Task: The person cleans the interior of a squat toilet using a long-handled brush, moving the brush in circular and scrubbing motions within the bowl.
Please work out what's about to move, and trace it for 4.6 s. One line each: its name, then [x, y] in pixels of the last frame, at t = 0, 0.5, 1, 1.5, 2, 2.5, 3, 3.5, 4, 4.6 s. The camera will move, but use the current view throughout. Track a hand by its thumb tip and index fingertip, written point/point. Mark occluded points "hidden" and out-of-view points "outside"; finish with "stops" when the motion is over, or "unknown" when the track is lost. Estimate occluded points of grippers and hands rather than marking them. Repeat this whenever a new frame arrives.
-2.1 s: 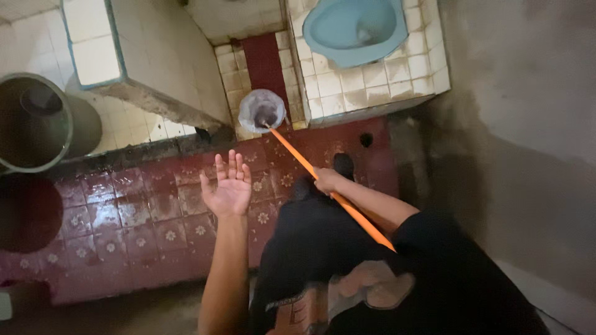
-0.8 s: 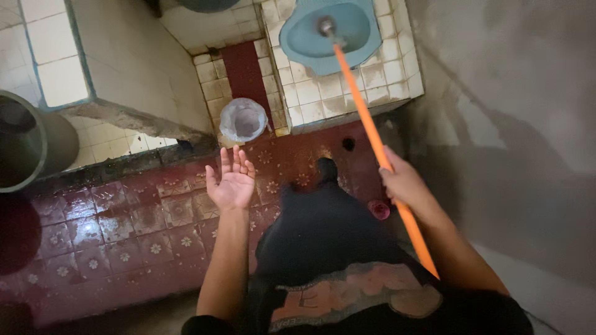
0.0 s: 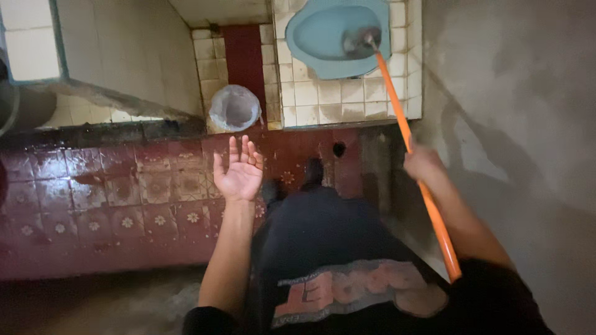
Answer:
long orange-handled toilet brush: [413, 156] [410, 158] [359, 149] [355, 146] [373, 151] [366, 140] [376, 139] [381, 148] [383, 146] [373, 133]
left hand: [214, 153]/[232, 138] [213, 156]/[231, 140] [221, 148]/[240, 135] [224, 147]/[243, 135] [222, 148]/[240, 137] [225, 147]/[244, 136] [223, 145]/[241, 133] [236, 136]/[254, 126] [247, 134]/[265, 124] [251, 132]/[269, 122]
right hand: [405, 154]/[410, 133] [404, 166]/[410, 146] [366, 180]/[371, 159] [361, 174]/[366, 153] [373, 169]/[378, 149] [367, 157]/[372, 138] [374, 148]/[376, 127] [380, 157]/[384, 136] [384, 163]/[388, 142] [375, 156]/[380, 135]

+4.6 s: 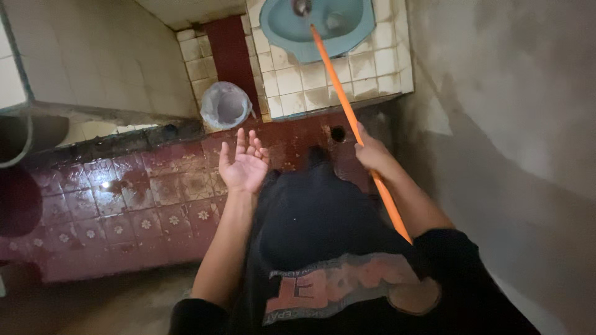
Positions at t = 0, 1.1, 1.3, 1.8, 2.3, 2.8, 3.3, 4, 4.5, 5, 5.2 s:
long orange-handled toilet brush: [354, 125] [345, 133] [345, 144] [338, 143] [338, 146] [350, 143] [344, 137] [340, 129] [333, 135] [331, 133] [343, 139]
left hand: [223, 143]/[240, 131] [216, 148]/[233, 136] [214, 150]/[230, 138] [205, 160]/[220, 149] [204, 167]/[218, 157] [200, 169]/[215, 159] [205, 163]/[221, 153] [204, 165]/[220, 155] [209, 159]/[226, 150] stops
right hand: [358, 149]/[362, 126] [352, 161]/[355, 137] [354, 174]/[356, 147] [341, 164]/[344, 137] [337, 157]/[340, 131] [352, 157]/[348, 151] [348, 169]/[354, 150] [343, 148]/[348, 131] [337, 161]/[341, 141] [336, 165]/[341, 145] [343, 164]/[348, 145]

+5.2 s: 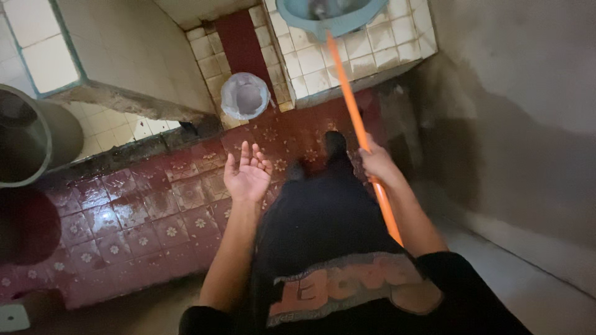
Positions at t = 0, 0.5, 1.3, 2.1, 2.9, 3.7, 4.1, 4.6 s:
long orange-handled toilet brush: [359, 125] [344, 119] [365, 124] [338, 121] [362, 135] [348, 126] [348, 121] [349, 127]
left hand: [230, 154]/[245, 144] [231, 152]/[246, 143] [234, 147]/[250, 137] [233, 143]/[250, 133] [180, 140]/[226, 93] [186, 145]/[228, 101] [177, 151]/[222, 103] [179, 154]/[220, 106]
right hand: [361, 150]/[364, 130] [353, 154]/[358, 133] [364, 157]/[372, 136] [347, 158]/[351, 134] [359, 158]/[362, 136] [353, 156]/[356, 132] stops

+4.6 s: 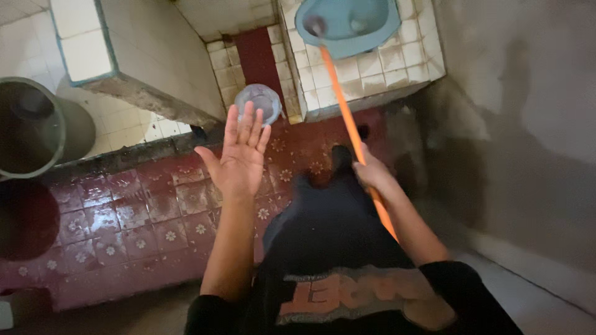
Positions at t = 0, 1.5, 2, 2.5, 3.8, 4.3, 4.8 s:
long orange-handled toilet brush: [354, 134] [366, 130] [371, 123] [375, 131] [362, 127] [358, 123] [358, 133]
left hand: [192, 147]/[235, 104] [193, 144]/[232, 105] [203, 141]/[238, 106] [240, 138]/[264, 118] [271, 156]/[282, 149] [269, 152]/[282, 145] [264, 145]/[279, 141]
right hand: [359, 162]/[363, 139] [366, 142]/[367, 123] [369, 139]/[370, 120] [371, 138]/[371, 124] [366, 147]/[368, 129] [361, 148]/[362, 128] [359, 155]/[363, 132]

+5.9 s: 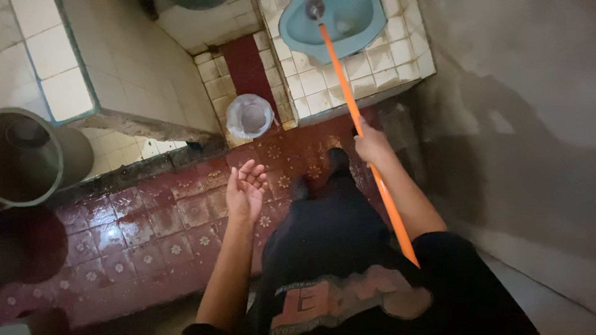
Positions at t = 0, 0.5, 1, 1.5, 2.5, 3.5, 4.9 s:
long orange-handled toilet brush: [361, 136] [364, 130] [370, 141] [350, 181] [336, 169] [326, 170] [405, 132]
left hand: [233, 170]/[252, 163] [233, 171]/[251, 164] [231, 173]/[246, 165] [228, 194]/[240, 184] [237, 183]/[247, 176] [236, 177]/[248, 169] [264, 152]/[275, 149]
right hand: [356, 138]/[362, 115] [361, 143]/[368, 121] [379, 180]/[383, 151] [353, 189]/[347, 171] [338, 178]/[339, 167] [338, 186]/[335, 167] [402, 131]/[399, 124]

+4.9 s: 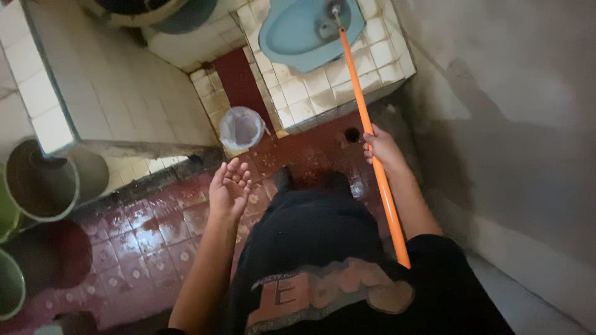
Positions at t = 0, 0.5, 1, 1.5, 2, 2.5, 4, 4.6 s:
long orange-handled toilet brush: [369, 136] [352, 141] [349, 145] [341, 145] [357, 147] [345, 151] [402, 159] [376, 174]
left hand: [223, 165]/[235, 161] [205, 165]/[219, 160] [205, 167]/[220, 162] [204, 168]/[219, 163] [198, 176]/[211, 171] [200, 170]/[215, 165] [195, 179]/[205, 173] [206, 170]/[218, 165]
right hand: [365, 135]/[362, 128] [350, 144]/[347, 136] [346, 145]/[343, 137] [338, 151]/[336, 143] [352, 141]/[351, 134] [341, 160]/[342, 146] [389, 154]/[389, 132] [369, 171]/[374, 149]

